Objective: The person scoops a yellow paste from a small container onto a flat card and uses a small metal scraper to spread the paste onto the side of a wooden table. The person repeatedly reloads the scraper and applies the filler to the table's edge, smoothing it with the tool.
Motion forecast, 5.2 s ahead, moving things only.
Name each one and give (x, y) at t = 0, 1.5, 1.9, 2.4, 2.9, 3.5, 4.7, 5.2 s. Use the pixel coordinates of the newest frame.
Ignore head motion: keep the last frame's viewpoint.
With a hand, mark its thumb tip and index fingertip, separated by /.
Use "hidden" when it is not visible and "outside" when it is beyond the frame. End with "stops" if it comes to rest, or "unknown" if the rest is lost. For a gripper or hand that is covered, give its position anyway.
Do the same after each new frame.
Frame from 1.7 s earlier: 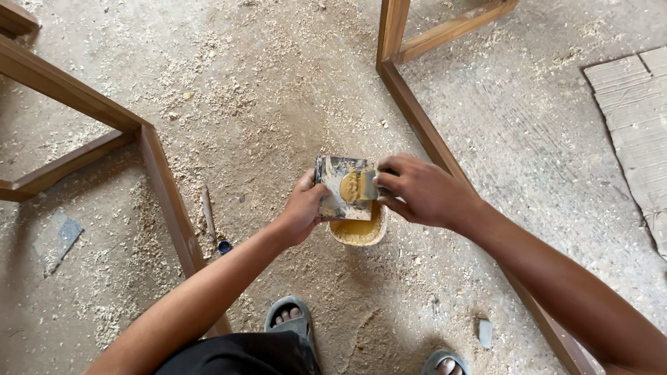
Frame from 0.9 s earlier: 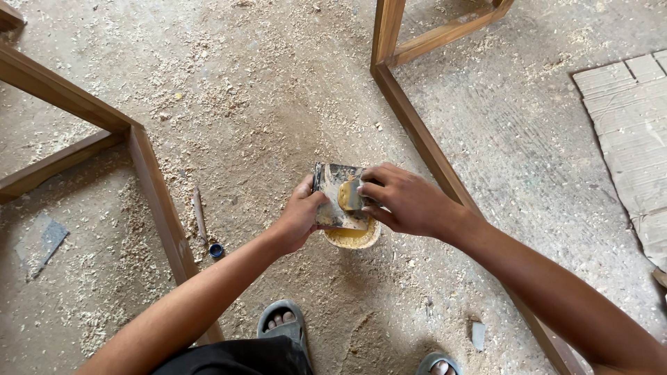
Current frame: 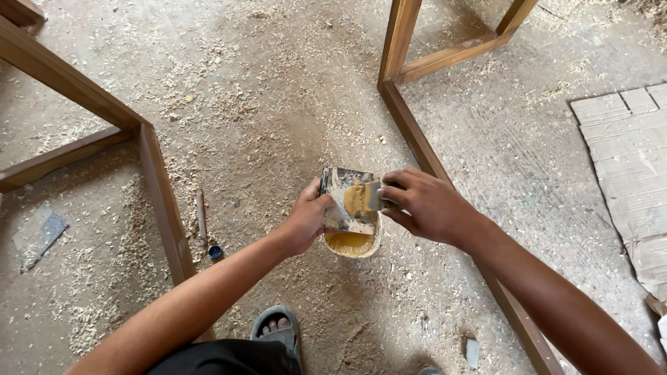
paste-stained square mixing card: (349, 201) (319, 225) (323, 218) (323, 197) (331, 202) (334, 205) (323, 198) (321, 198)
small metal scraper: (380, 197) (349, 226) (349, 210) (343, 198) (364, 210) (369, 209) (351, 205) (345, 202)
left hand: (332, 193)/(338, 182) (305, 225)/(311, 213) (307, 217)/(314, 205) (313, 198)/(317, 186) (316, 201)/(321, 195) (318, 205)/(325, 193) (305, 196)/(313, 186) (304, 194)/(313, 185)
right hand: (381, 212)/(381, 197) (349, 239)/(348, 225) (340, 212)/(369, 216) (335, 208)/(355, 206) (367, 226)/(367, 212) (371, 227)/(370, 213) (355, 224)/(355, 210) (350, 220)/(349, 208)

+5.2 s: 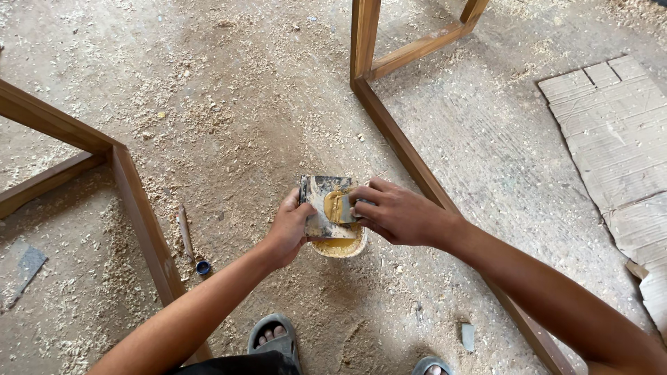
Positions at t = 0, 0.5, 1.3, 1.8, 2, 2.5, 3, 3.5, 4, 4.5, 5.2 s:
paste-stained square mixing card: (328, 206) (325, 200) (320, 194) (318, 192) (317, 190) (309, 181) (313, 180) (309, 174) (310, 169) (315, 179) (301, 170)
small metal scraper: (352, 208) (354, 202) (348, 198) (341, 190) (340, 188) (352, 180) (341, 176) (341, 171) (346, 169) (337, 169) (346, 170)
left hand: (312, 204)/(319, 194) (306, 201)/(314, 188) (303, 194)/(312, 181) (300, 189)/(308, 181) (299, 188)/(308, 175) (289, 181)/(300, 169) (294, 179)/(302, 167) (288, 172)/(298, 162) (288, 167)/(298, 156) (295, 174)/(304, 163) (282, 167)/(293, 156)
right hand: (359, 225)/(356, 213) (360, 221)/(360, 208) (355, 217)/(353, 204) (349, 208)/(346, 196) (348, 209)/(345, 195) (356, 202)/(354, 189) (350, 198)/(346, 183) (350, 192)/(346, 178) (355, 191)/(352, 177) (345, 191)/(343, 178) (351, 191)/(348, 180)

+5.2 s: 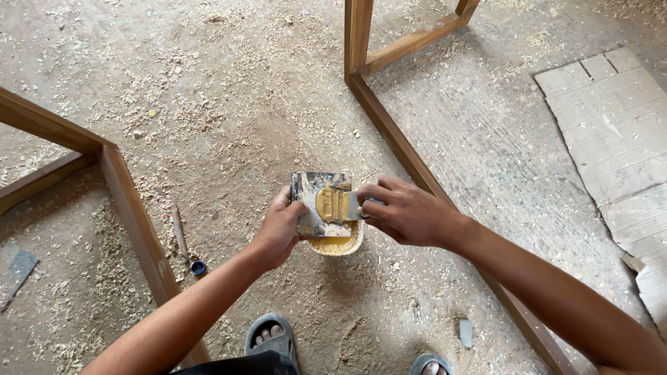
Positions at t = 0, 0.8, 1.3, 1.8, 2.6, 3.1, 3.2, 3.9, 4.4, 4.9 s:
paste-stained square mixing card: (321, 204) (319, 201) (317, 201) (322, 203) (316, 196) (320, 197) (319, 197) (309, 195) (299, 188) (305, 196)
small metal scraper: (361, 206) (359, 204) (356, 204) (350, 199) (387, 187) (385, 200) (374, 190) (314, 179) (322, 207) (325, 193)
left hand: (305, 203)/(313, 192) (301, 201)/(309, 188) (299, 199)/(307, 188) (304, 200)/(313, 189) (297, 198)/(304, 185) (301, 197)/(308, 184) (299, 197)/(307, 185) (293, 194)/(299, 183) (282, 190)/(288, 177) (288, 197)/(294, 184)
right hand: (366, 224)/(363, 214) (367, 221)/(364, 211) (364, 223)/(362, 213) (356, 218)/(355, 208) (395, 170)/(390, 185) (387, 181)/(383, 195) (382, 181)/(379, 194) (314, 197)/(321, 181) (321, 227)/(331, 214) (325, 217)/(334, 199)

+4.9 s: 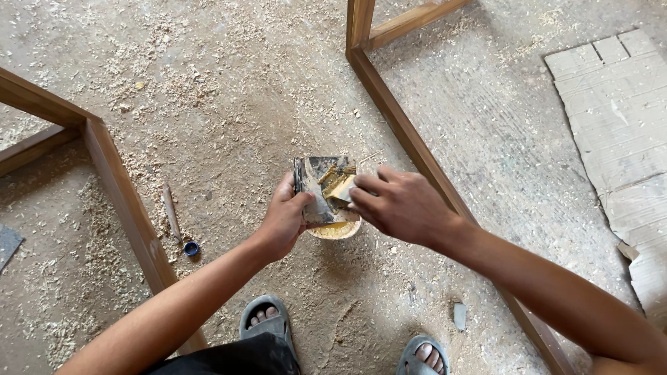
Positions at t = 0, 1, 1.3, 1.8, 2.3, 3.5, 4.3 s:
small metal scraper: (349, 191) (360, 190) (373, 186) (355, 196) (366, 191) (344, 189) (348, 190)
left hand: (311, 192)/(315, 178) (306, 186)/(313, 173) (302, 186)/(310, 171) (311, 190)/(317, 175) (300, 185)/(309, 173) (301, 189)/(308, 177) (295, 187)/(304, 176)
right hand: (350, 213)/(357, 196) (368, 217)/(359, 195) (376, 212)/(369, 191) (365, 219)/(357, 200) (375, 217)/(368, 196) (355, 214)/(351, 197) (358, 214)/(353, 200)

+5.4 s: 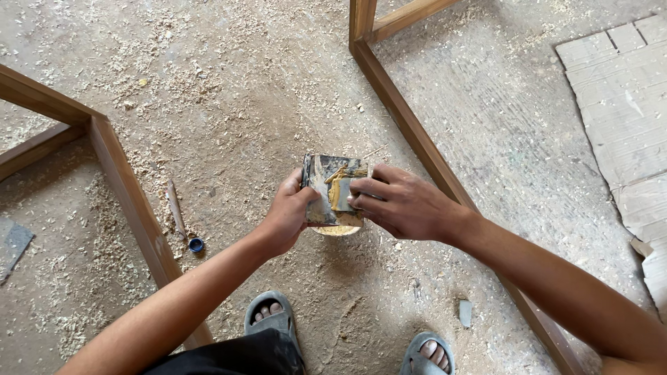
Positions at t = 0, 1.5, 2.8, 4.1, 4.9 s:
paste-stained square mixing card: (335, 191) (330, 192) (323, 191) stops
small metal scraper: (351, 195) (355, 192) (354, 192) (368, 189) (349, 194)
left hand: (316, 189)/(325, 177) (313, 190)/(322, 176) (302, 191)/(313, 176) stops

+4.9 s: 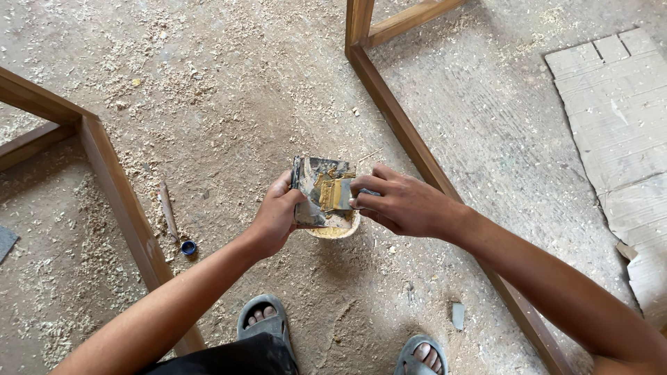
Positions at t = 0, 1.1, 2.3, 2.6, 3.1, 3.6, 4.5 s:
paste-stained square mixing card: (323, 193) (319, 192) (319, 195) (319, 193) (329, 209) (340, 214) (352, 241)
small metal scraper: (353, 194) (364, 192) (341, 197) (344, 198) (345, 219) (358, 223) (391, 239)
left hand: (303, 191)/(313, 177) (297, 190)/(309, 177) (299, 190)/(311, 180) (298, 195)/(306, 180) (314, 205)/(323, 184) (331, 210)/(340, 191) (337, 242)/(345, 231)
right hand: (362, 218)/(355, 206) (373, 214)/(364, 206) (350, 221)/(348, 210) (356, 220)/(350, 214) (355, 241)/(354, 230) (363, 239)/(363, 232) (399, 224)/(397, 237)

